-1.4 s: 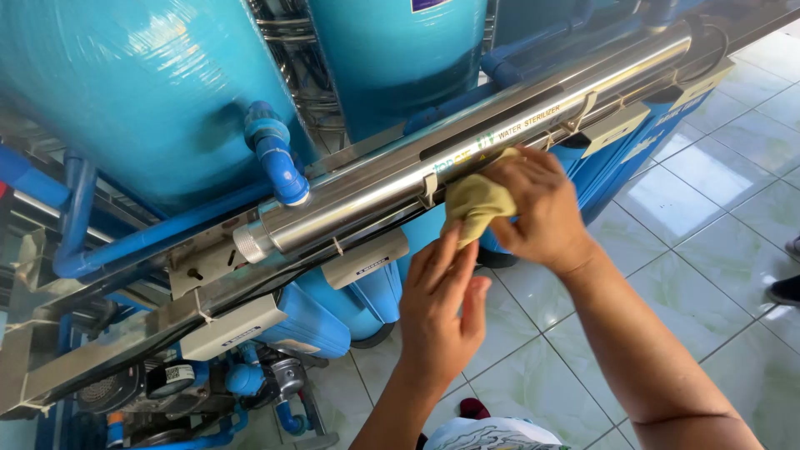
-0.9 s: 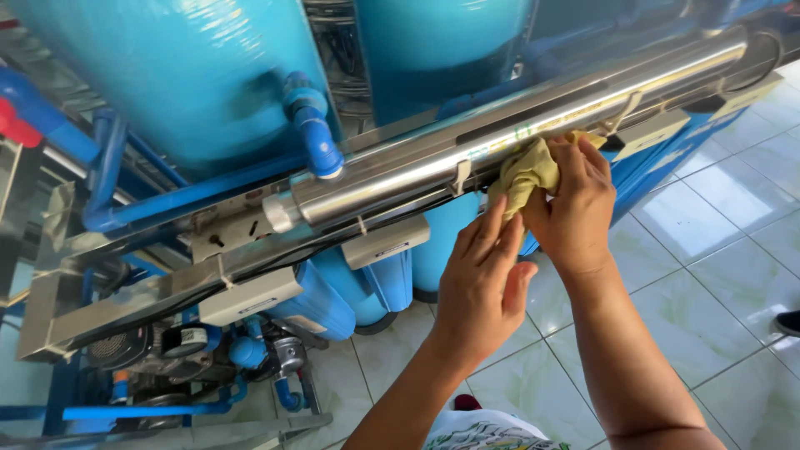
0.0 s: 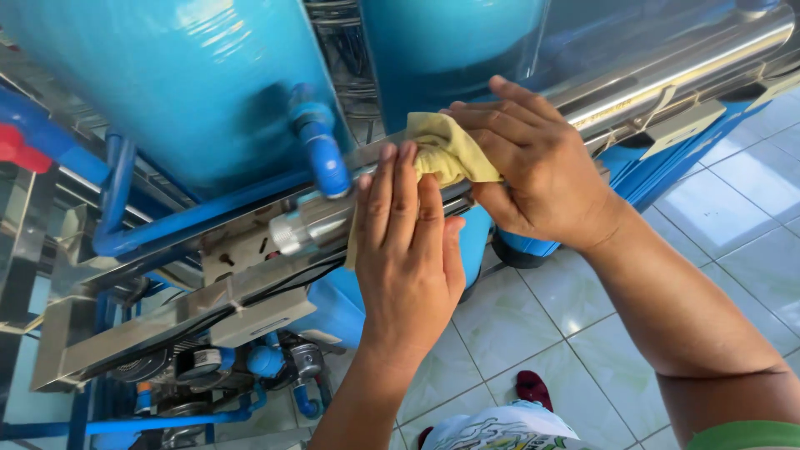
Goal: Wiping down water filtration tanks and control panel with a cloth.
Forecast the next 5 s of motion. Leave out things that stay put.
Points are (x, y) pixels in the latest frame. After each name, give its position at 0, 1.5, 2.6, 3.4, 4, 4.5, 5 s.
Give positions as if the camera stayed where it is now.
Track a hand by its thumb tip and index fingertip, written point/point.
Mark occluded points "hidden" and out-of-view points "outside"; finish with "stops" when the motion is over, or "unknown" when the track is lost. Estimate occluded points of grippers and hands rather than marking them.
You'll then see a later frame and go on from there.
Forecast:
yellow cleaning cloth: (440, 150) (632, 136) (791, 146) outside outside outside outside
left hand: (460, 214)/(429, 172) (650, 209)/(622, 173) outside unknown
right hand: (468, 180)/(452, 131) (651, 169)/(631, 120) (797, 170)/(788, 137) outside outside outside outside

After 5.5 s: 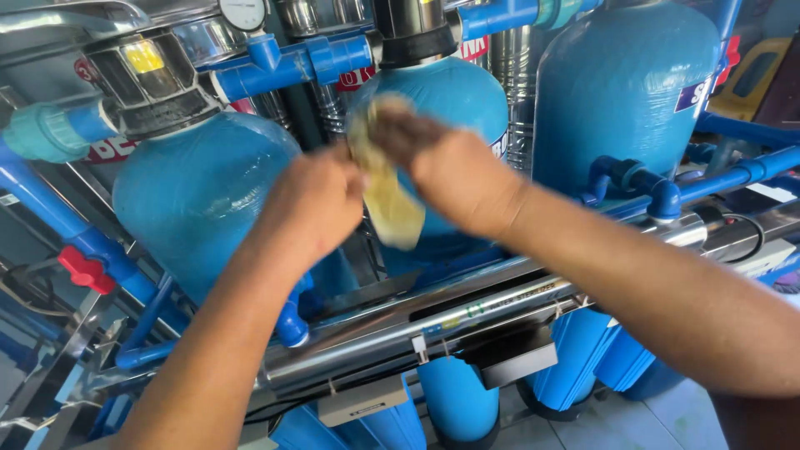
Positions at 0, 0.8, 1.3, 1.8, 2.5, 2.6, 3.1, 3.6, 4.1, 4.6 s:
yellow cleaning cloth: (385, 181) (376, 188) (421, 67) (471, 127) (425, 155) (385, 138) (246, 177) (218, 159) (257, 148) (306, 220)
left hand: (363, 182)/(363, 177) (364, 227)/(354, 224) (399, 99)/(394, 75) (444, 187)/(447, 165) (400, 208)/(396, 191) (355, 191)/(358, 178) (242, 220)/(221, 202) (232, 199)/(211, 185) (292, 165)/(268, 150) (295, 285)/(293, 262)
right hand: (415, 162)/(376, 132) (402, 208)/(374, 193) (447, 84)/(441, 61) (513, 155)/(490, 138) (461, 171)/(436, 155) (422, 147)/(403, 130) (263, 194)/(245, 156) (235, 200)/(211, 174) (299, 171)/(280, 150) (379, 210)/(350, 215)

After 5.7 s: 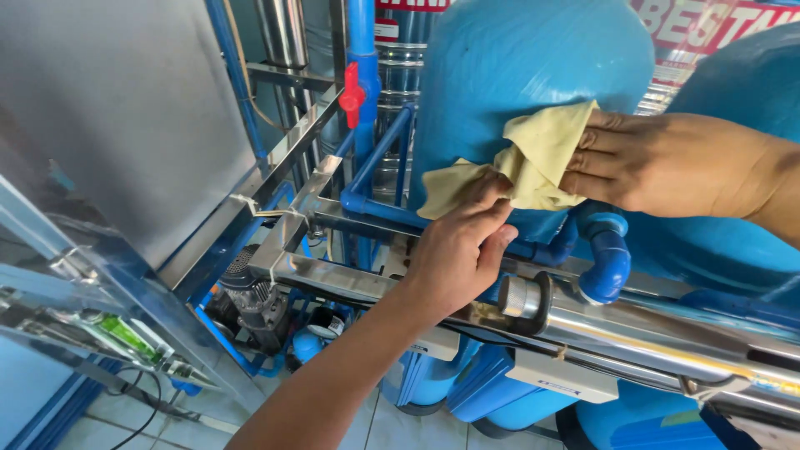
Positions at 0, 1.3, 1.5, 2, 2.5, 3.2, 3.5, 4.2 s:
yellow cleaning cloth: (525, 160) (647, 122) (711, 71) (653, 89) (466, 48) (522, 48) (589, 40) outside
left hand: (508, 230)/(509, 203) (621, 177)/(607, 178) (696, 137)/(673, 130) (592, 163)/(590, 124) (462, 115)/(461, 106) (516, 94)/(515, 70) (619, 67)/(618, 62) outside
right hand: (607, 173)/(558, 161) (705, 154)/(655, 136) (719, 136)/(702, 103) (626, 164)/(624, 116) (479, 88)/(477, 71) (601, 86)/(593, 60) (698, 95)/(690, 77) outside

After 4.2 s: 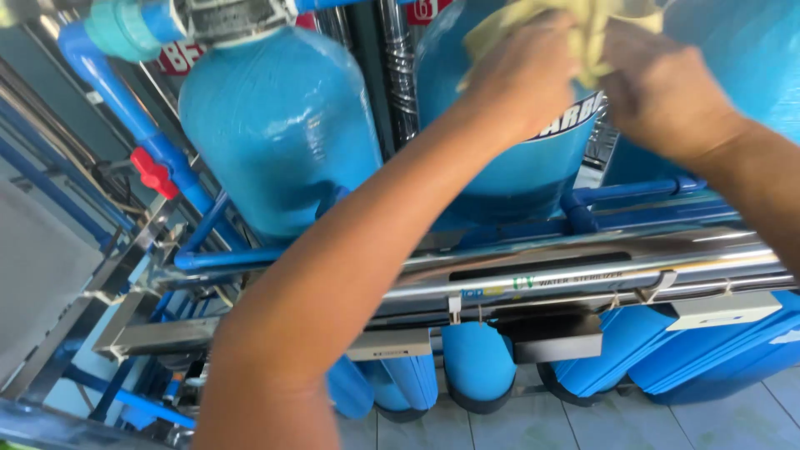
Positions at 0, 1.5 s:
yellow cleaning cloth: (578, 31) (762, 35)
left hand: (568, 67)/(571, 51) (730, 110)/(737, 84)
right hand: (611, 71)/(589, 44) outside/(792, 18)

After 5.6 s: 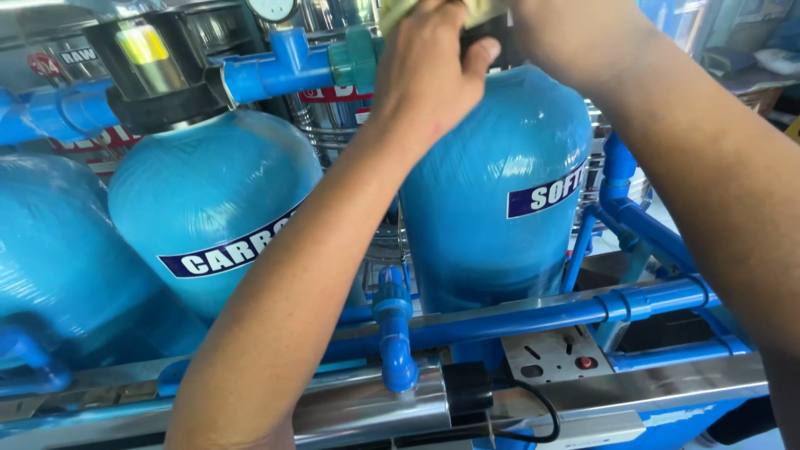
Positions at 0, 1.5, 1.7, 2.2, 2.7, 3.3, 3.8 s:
yellow cleaning cloth: (431, 8) (311, 83) (319, 106) (329, 122) (357, 103) (343, 160) (164, 114)
left hand: (492, 43)/(464, 21) (339, 113)/(327, 100) (325, 140)/(326, 134) (325, 152)/(336, 150) (337, 111)/(332, 107) (346, 201)/(325, 190) (238, 111)/(243, 110)
right hand: (543, 19)/(536, 14) (370, 94)/(375, 85) (391, 121)/(384, 108) (363, 162)/(335, 127) (370, 108)/(368, 97) (364, 180)/(333, 146) (264, 120)/(257, 102)

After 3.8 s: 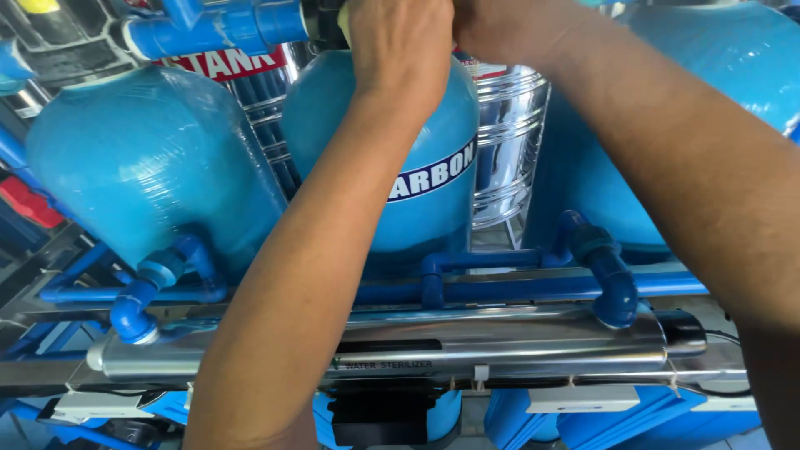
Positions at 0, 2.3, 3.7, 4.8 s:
yellow cleaning cloth: (346, 19) (409, 60) (469, 74) (412, 117)
left hand: (419, 20)/(425, 19) (393, 33)/(390, 30) (441, 75)/(448, 63) unknown
right hand: (437, 32)/(432, 13) (426, 47)/(425, 46) (493, 84)/(496, 76) (441, 106)/(429, 84)

